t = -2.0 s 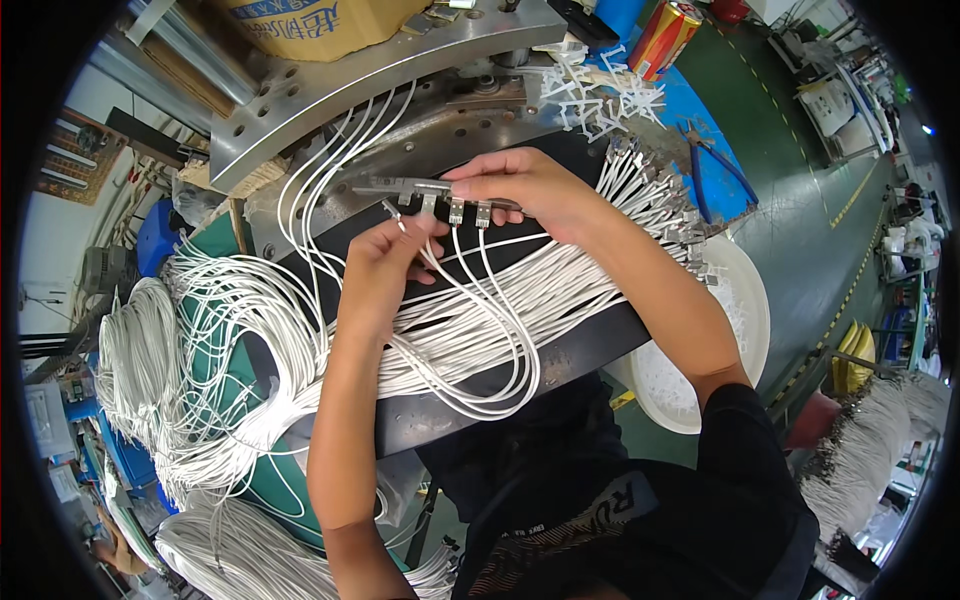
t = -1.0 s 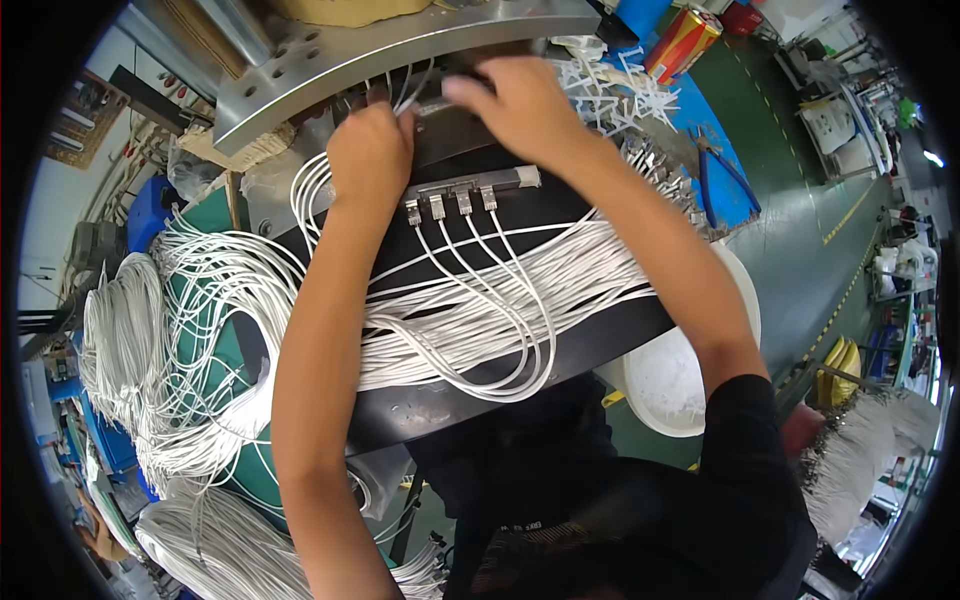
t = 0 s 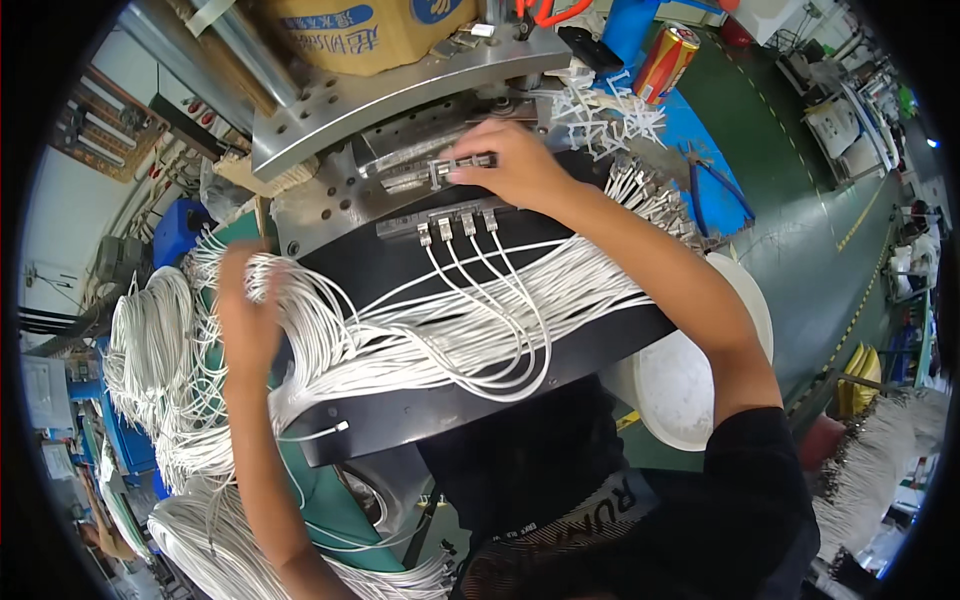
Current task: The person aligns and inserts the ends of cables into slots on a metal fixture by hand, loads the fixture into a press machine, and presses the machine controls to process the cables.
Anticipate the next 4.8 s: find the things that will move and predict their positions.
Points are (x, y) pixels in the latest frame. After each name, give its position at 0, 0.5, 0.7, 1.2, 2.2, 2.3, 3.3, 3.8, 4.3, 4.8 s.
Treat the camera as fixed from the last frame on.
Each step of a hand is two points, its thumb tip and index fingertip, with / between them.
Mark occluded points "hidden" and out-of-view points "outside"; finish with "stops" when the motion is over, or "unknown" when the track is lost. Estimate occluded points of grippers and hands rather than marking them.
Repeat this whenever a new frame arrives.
slotted metal fixture bar: (446, 216) (446, 216) (438, 213) (418, 124) hidden hidden hidden hidden hidden hidden
bunch of four white cables: (513, 322) (513, 322) (506, 322) (499, 235) (472, 226) (465, 225) stops
left hand: (280, 267)/(261, 250) (364, 260)/(353, 237) (386, 238)/(378, 209) (395, 126)/(364, 117) (407, 127)/(390, 100) (400, 137)/(383, 111) (357, 585)/(377, 553) (408, 437)/(359, 418) (397, 434)/(349, 412) (407, 458)/(359, 431)
right hand: (467, 163)/(470, 141) (690, 231)/(684, 227) (473, 222)/(478, 202) (429, 118)/(439, 101) (409, 118)/(414, 87) (405, 125)/(411, 98) (747, 242)/(750, 220) (631, 335)/(648, 317) (632, 336)/(641, 321) (619, 360)/(621, 349)

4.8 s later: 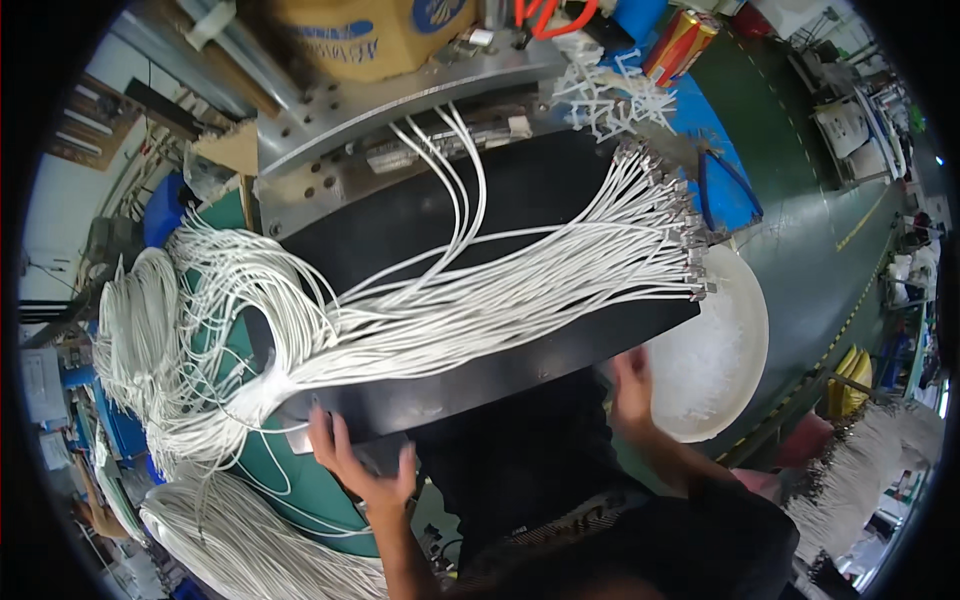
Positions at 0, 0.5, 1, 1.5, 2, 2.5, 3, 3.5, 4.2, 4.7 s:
slotted metal fixture bar: (450, 142) (450, 142) (450, 142) (450, 142) (450, 142) (450, 142) (442, 150) (448, 169) (455, 172) (459, 178)
bunch of four white cables: (466, 202) (414, 150) (309, 209) stops
bunch of four white cables: hidden hidden hidden (509, 244) (498, 218) (464, 318) (488, 306) (471, 324) (489, 310) (493, 314)
left hand: (397, 444)/(347, 416) (469, 242)/(454, 221) (479, 271)/(463, 252) (482, 250)/(470, 242) (461, 244)/(452, 238) (456, 203)/(478, 215) (454, 197)/(463, 207) (486, 239)/(484, 250) (463, 202)/(466, 225) (444, 200)/(458, 225)
right hand: (618, 351)/(621, 340) (688, 540)/(686, 531) (686, 554)/(673, 553) (665, 539)/(637, 541) (545, 264)/(520, 285) (465, 279)/(440, 288) (461, 153)/(465, 127) (470, 174)/(462, 170) (481, 176)/(466, 171) (483, 181)/(468, 174)

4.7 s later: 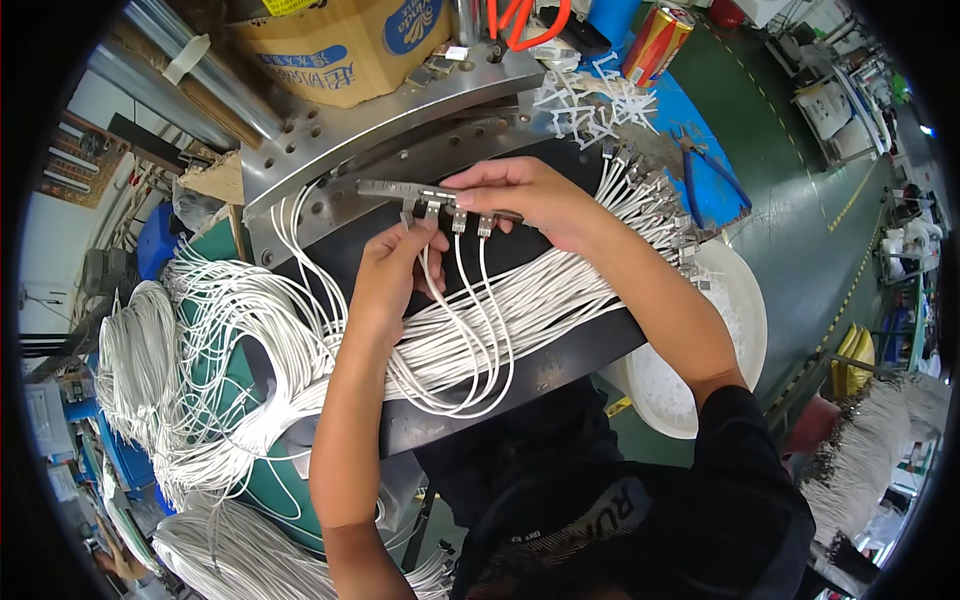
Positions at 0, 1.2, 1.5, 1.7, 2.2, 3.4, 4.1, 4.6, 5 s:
slotted metal fixture bar: hidden hidden hidden hidden (419, 159) (438, 154) stops
slotted metal fixture bar: (438, 198) (443, 223) (436, 226) (436, 226) (436, 226) (421, 199) hidden hidden hidden
bunch of four white cables: (291, 240) (290, 214) (303, 222) (294, 223) (148, 317) hidden hidden hidden hidden
bunch of four white cables: (483, 330) (488, 338) (480, 331) (480, 331) (480, 331) (487, 319) (442, 222) stops
left hand: (426, 220)/(442, 244) (389, 165)/(350, 145) (390, 144)/(372, 147) (378, 139)/(363, 148) (167, 320)/(145, 323) (406, 205)/(365, 195) (337, 108)/(315, 98) (372, 157)/(350, 113) (409, 462)/(389, 408)
right hand: (463, 199)/(448, 192) (456, 222)/(450, 189) (417, 51)/(414, 42) (431, 51)/(432, 39) (477, 135)/(486, 118) (456, 202)/(465, 175) (401, 69)/(400, 61) (417, 120)/(407, 89) (689, 314)/(712, 292)

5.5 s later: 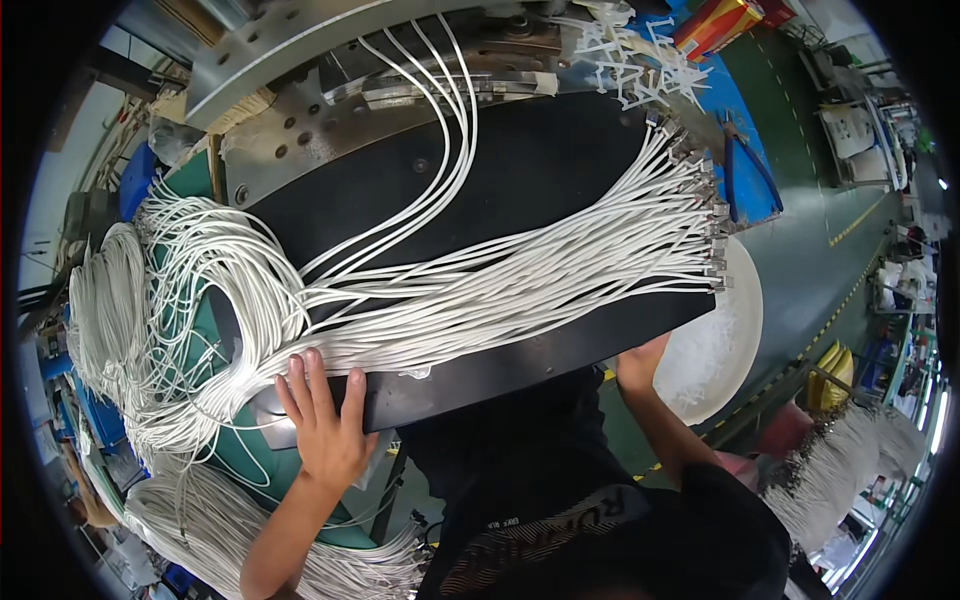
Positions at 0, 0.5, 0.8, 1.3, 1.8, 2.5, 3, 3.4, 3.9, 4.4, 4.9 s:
slotted metal fixture bar: (447, 87) (447, 87) (447, 87) (447, 87) (447, 87) (447, 87) (447, 87) (447, 87) (447, 87) (478, 128) (453, 125)
bunch of four white cables: (453, 165) (453, 165) (444, 113) (283, 182) stops
bunch of four white cables: hidden hidden hidden hidden (508, 202) (531, 191) (511, 247) (424, 351) (485, 311) (487, 312) (494, 311)
left hand: (370, 427)/(356, 368) (393, 423)/(381, 371) (505, 219)/(513, 178) (486, 231)/(455, 207) (480, 231)/(462, 235) (462, 207)/(452, 240) (445, 286)/(449, 304) (508, 272)/(507, 272) (472, 192)/(475, 198) stops
right hand: (616, 321)/(644, 302) (650, 314)/(672, 296) (759, 508)/(767, 486) outside (610, 290)/(599, 253) (621, 215)/(618, 178) (551, 246)/(534, 181) (398, 395)/(379, 418) (456, 133)/(448, 119) (476, 129)/(474, 129) (472, 136)/(463, 129)

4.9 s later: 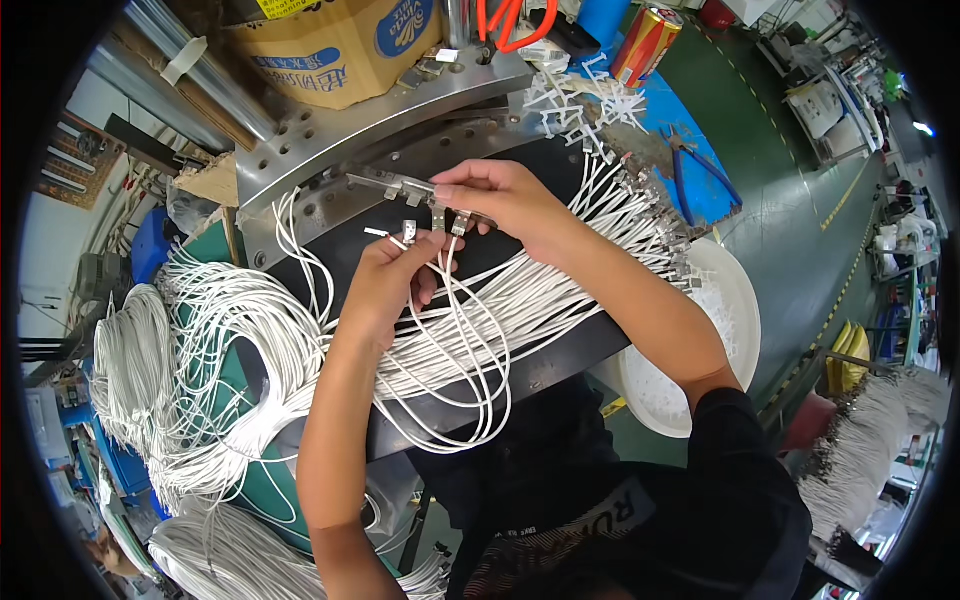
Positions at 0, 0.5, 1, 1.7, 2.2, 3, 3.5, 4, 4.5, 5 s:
slotted metal fixture bar: (423, 192) (437, 197) (437, 195) (449, 188) (433, 207) (433, 227) stops
slotted metal fixture bar: hidden hidden hidden hidden hidden hidden (392, 150) (406, 148) (406, 163) (419, 162)
bunch of four white cables: (295, 247) (295, 247) (295, 247) (295, 247) (295, 247) (295, 247) (273, 231) (168, 376) hidden hidden
left hand: (443, 240)/(455, 253) (398, 216)/(421, 218) (420, 229)/(424, 250) (427, 245)/(435, 243) (398, 226)/(403, 237) (352, 569)/(358, 533) (329, 175)/(300, 151) (191, 381)/(189, 388) outside/(242, 595) (359, 258)/(352, 229)
right hand: (440, 199)/(434, 193) (451, 191)/(441, 187) (455, 188)/(445, 183) (464, 188)/(453, 181) (456, 212)/(445, 203) (427, 82)/(432, 59) (393, 60)/(401, 46) (474, 131)/(478, 114) (435, 154)/(429, 154) (736, 283)/(745, 264)

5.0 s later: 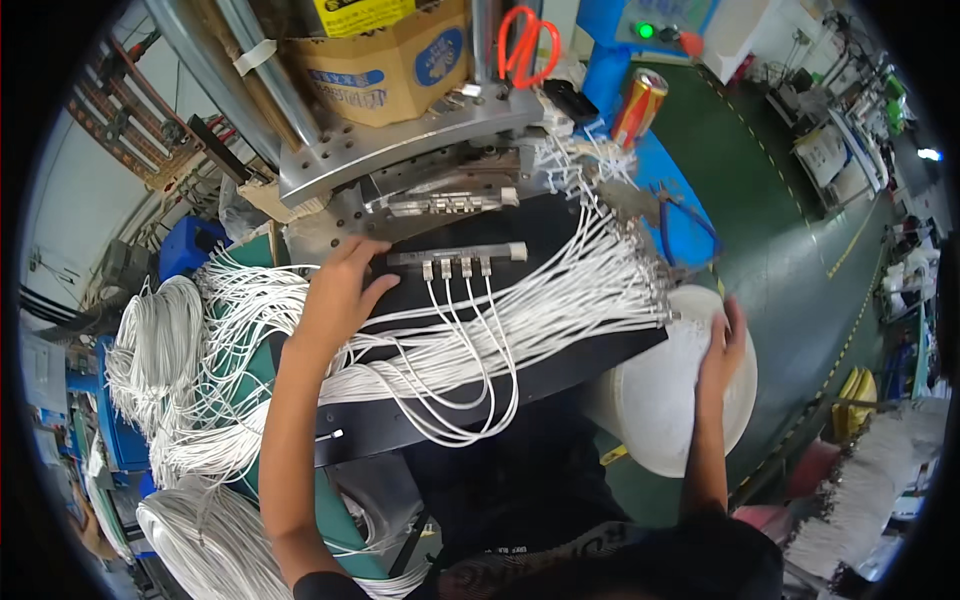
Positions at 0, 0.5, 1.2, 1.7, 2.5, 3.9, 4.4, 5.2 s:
bunch of four white cables: (487, 352) (487, 351) (450, 278) (462, 255) (453, 251) (450, 233) (326, 248) (326, 248)
left hand: (390, 274)/(386, 250) (440, 267)/(411, 257) (322, 153)/(308, 135) (414, 162)/(407, 140) (403, 462)/(386, 409) (486, 334)/(493, 301) (398, 294)/(392, 276) (478, 322)/(456, 318)
right hand: (721, 316)/(730, 299) (474, 265)/(485, 244) (405, 114)/(402, 102) (423, 167)/(427, 149) (655, 208)/(653, 174) (609, 250)/(596, 246) (539, 271)/(541, 257) (574, 246)/(570, 230)

